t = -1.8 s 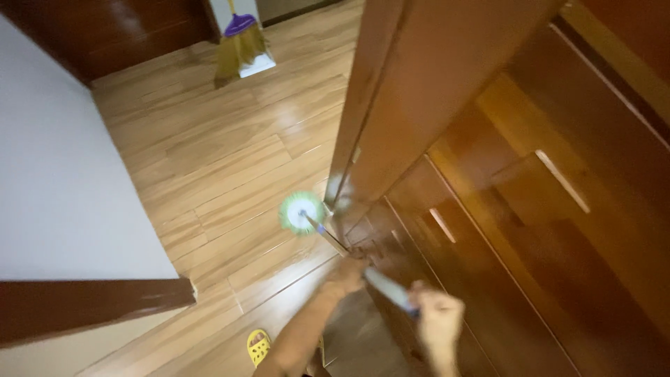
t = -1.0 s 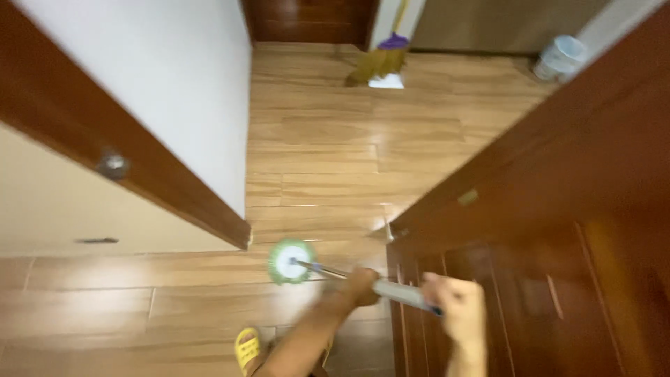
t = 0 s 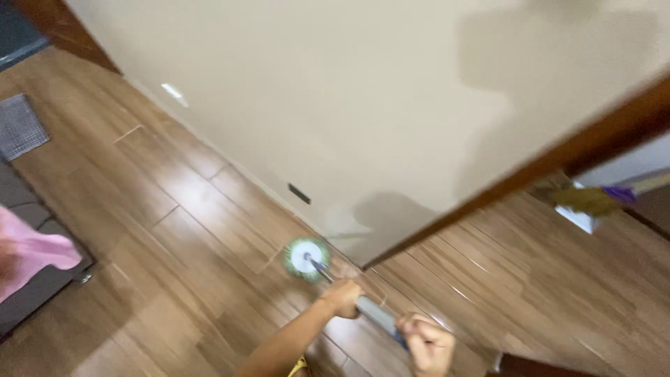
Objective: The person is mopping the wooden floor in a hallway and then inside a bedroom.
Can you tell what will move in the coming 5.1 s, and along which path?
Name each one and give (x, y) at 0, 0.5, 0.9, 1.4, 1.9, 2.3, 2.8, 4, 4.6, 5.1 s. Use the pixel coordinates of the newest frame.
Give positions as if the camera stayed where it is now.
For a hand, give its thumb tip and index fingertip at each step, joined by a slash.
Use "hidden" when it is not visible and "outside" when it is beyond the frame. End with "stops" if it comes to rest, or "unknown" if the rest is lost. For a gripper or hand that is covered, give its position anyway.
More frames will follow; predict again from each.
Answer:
spin mop with round green and white head: (330, 278) (245, 194) (192, 147) (122, 107) (57, 57) (13, 12) outside outside outside outside
left hand: (357, 313)/(360, 308) (286, 225)/(289, 209) (233, 177)/(228, 158) (169, 139)/(161, 123) (104, 86)/(99, 73) (64, 42)/(58, 30) (25, 5)/outside outside outside outside
right hand: (409, 325)/(407, 336) (298, 213)/(298, 220) (229, 163)/(236, 169) (141, 115)/(146, 123) (82, 65)/(88, 72) (38, 17)/(44, 25) outside outside outside outside

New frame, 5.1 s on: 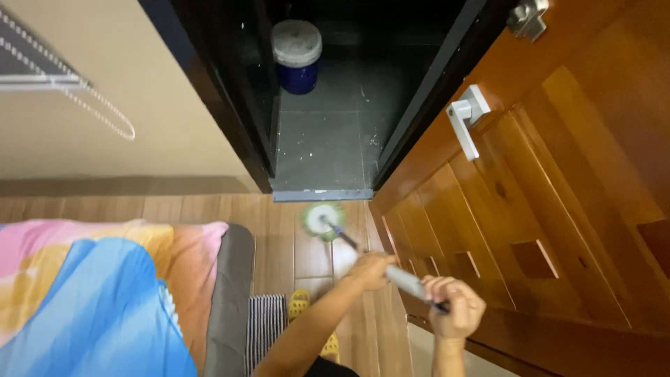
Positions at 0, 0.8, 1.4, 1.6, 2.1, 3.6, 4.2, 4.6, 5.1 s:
spin mop with round green and white head: (352, 244) (322, 226) (345, 226) (303, 232) (372, 271) (410, 333) outside outside outside
left hand: (389, 279)/(396, 264) (357, 257)/(359, 253) (372, 260)/(379, 253) (333, 257)/(329, 253) (401, 289)/(402, 283) (424, 339)/(423, 333) outside/(350, 368) outside outside
right hand: (453, 291)/(442, 299) (396, 251)/(388, 255) (437, 246)/(419, 258) (368, 243)/(355, 255) (436, 293)/(432, 311) outside outside outside outside

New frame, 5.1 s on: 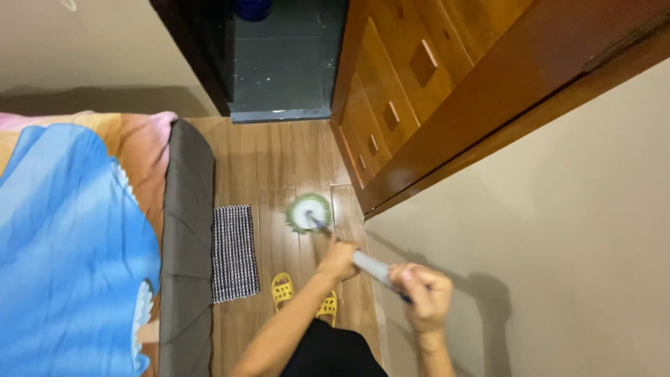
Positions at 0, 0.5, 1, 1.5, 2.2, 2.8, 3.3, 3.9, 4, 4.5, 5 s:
spin mop with round green and white head: (332, 237) (349, 249) (358, 186) (352, 222) (268, 279) outside outside outside outside (358, 357) outside
left hand: (359, 267)/(360, 260) (372, 274)/(370, 267) (355, 232)/(353, 210) (375, 263)/(369, 242) (294, 306)/(296, 287) outside outside outside outside outside/(350, 369) outside
right hand: (407, 272)/(404, 292) (411, 300)/(418, 321) (382, 235)/(384, 242) (397, 278)/(396, 293) (304, 331)/(304, 336) outside outside outside outside outside outside

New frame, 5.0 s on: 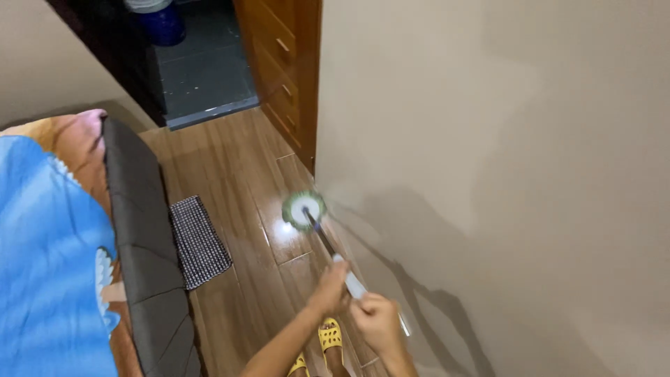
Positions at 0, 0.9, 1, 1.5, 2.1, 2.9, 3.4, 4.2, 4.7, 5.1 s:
spin mop with round green and white head: (327, 244) (327, 250) (327, 262) (235, 214) (233, 269) (217, 332) outside (165, 372) outside (334, 367)
left hand: (350, 294)/(351, 263) (357, 280)/(357, 266) (363, 284)/(364, 275) (268, 252)/(259, 230) (274, 309)/(275, 292) outside outside outside outside (378, 366)/(373, 362)
right hand: (355, 303)/(363, 314) (382, 293)/(378, 303) (426, 288)/(419, 308) (261, 244)/(266, 250) (266, 335)/(272, 340) outside outside outside outside outside

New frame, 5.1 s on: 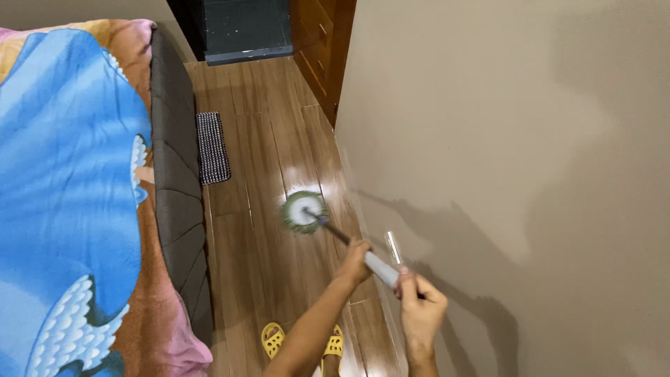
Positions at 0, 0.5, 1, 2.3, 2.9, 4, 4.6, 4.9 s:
spin mop with round green and white head: (341, 236) (317, 241) (263, 256) (362, 224) (351, 223) (300, 276) (318, 269) (373, 265)
left hand: (376, 258)/(372, 254) (348, 264)/(349, 256) (298, 274)/(294, 262) (388, 274)/(384, 254) (355, 289)/(353, 256) (341, 287)/(342, 280) (365, 281)/(363, 271) (401, 279)/(403, 273)
right hand: (403, 272)/(395, 287) (391, 258)/(384, 274) (318, 286)/(319, 294) (388, 278)/(392, 290) (386, 243)/(391, 259) (390, 277)/(387, 290) (407, 277)/(400, 283) (455, 284)/(446, 304)

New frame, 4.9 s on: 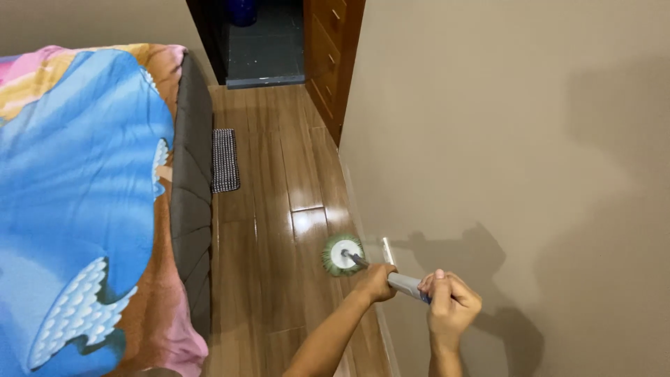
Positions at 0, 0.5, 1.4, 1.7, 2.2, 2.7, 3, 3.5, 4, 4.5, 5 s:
spin mop with round green and white head: (364, 264) (234, 320) outside outside outside outside outside outside outside outside outside
left hand: (394, 285)/(396, 280) (276, 328)/(280, 319) outside outside outside outside outside outside outside outside outside
right hand: (440, 273)/(431, 293) (300, 332)/(290, 342) outside outside outside outside outside outside outside outside outside

